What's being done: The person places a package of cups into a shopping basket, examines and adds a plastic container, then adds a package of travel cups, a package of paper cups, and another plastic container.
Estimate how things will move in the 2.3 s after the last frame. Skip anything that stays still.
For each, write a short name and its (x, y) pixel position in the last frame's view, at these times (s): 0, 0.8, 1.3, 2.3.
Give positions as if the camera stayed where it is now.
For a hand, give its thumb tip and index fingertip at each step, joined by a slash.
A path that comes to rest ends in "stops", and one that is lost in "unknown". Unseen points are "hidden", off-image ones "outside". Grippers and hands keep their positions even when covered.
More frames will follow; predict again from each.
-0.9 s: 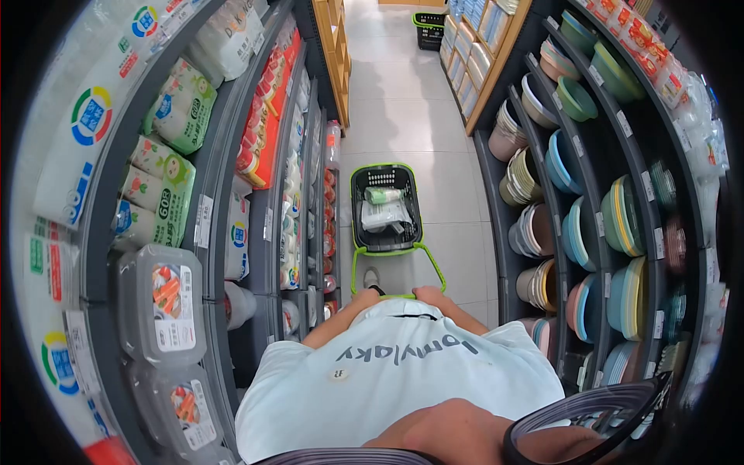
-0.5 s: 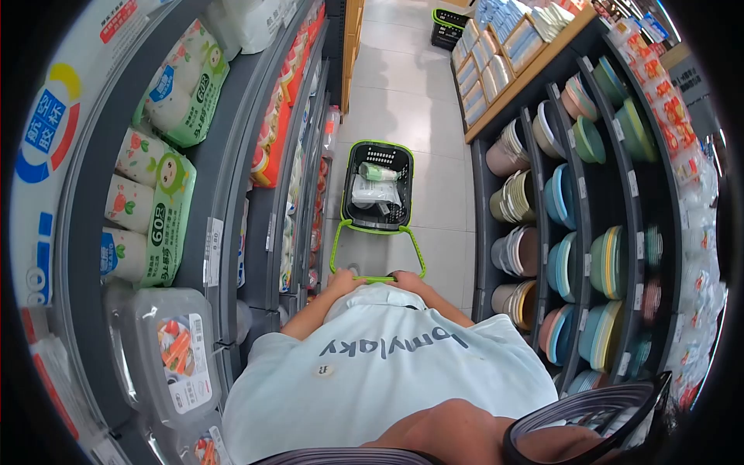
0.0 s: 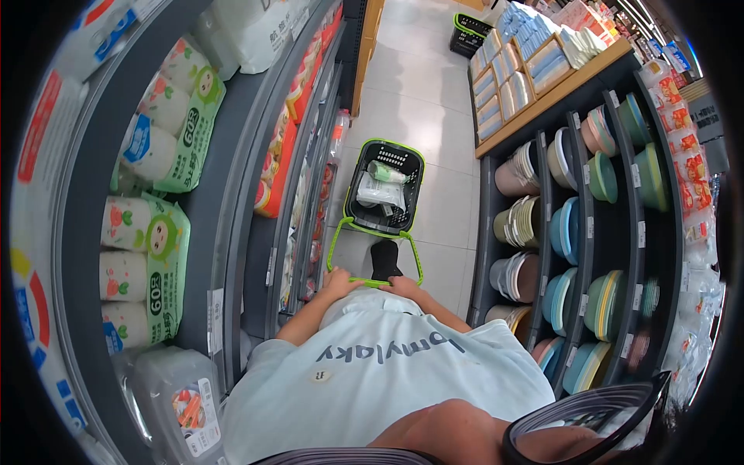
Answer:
black shopping basket with green handle: (385, 187) (423, 135) (429, 115) (407, 86)
left hand: (363, 284)/(348, 281) (408, 211)/(388, 212) (421, 188)/(401, 190) (401, 126)/(390, 133)
right hand: (380, 288)/(391, 287) (425, 218)/(430, 220) (437, 195)/(440, 197) (424, 140)/(434, 148)

